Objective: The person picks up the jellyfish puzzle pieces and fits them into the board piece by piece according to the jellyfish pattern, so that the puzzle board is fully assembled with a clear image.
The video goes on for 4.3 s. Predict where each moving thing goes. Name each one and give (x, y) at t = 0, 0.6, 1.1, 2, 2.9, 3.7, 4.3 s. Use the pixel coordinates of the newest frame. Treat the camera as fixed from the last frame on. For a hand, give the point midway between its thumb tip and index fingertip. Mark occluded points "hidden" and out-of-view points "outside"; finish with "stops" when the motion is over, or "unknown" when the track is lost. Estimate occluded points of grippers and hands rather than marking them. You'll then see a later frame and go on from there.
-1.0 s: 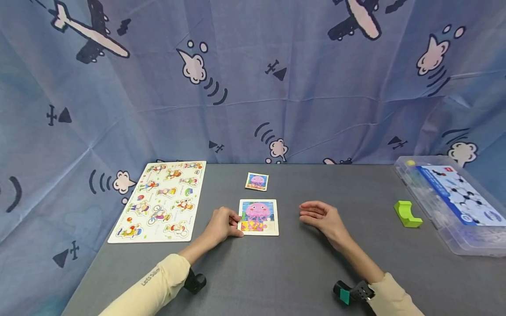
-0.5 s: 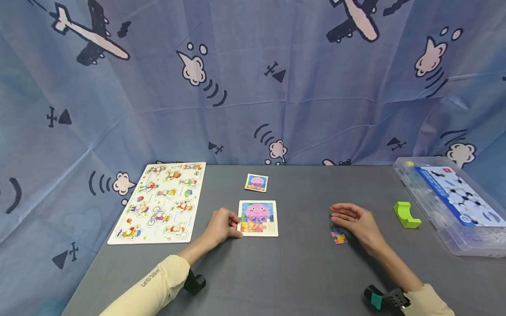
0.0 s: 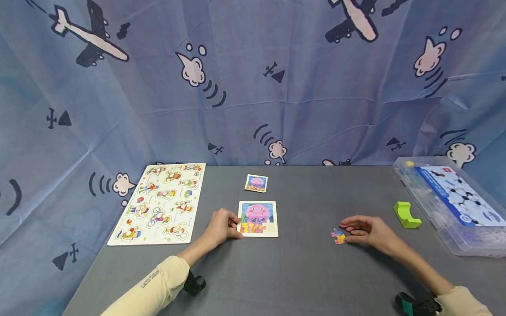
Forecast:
small colorful jigsaw piece: (338, 236) (339, 232) (331, 224) (301, 218) (273, 219) (268, 227) (268, 228)
right hand: (351, 229) (351, 231) (345, 223) (313, 217) (287, 217) (280, 225) (280, 224)

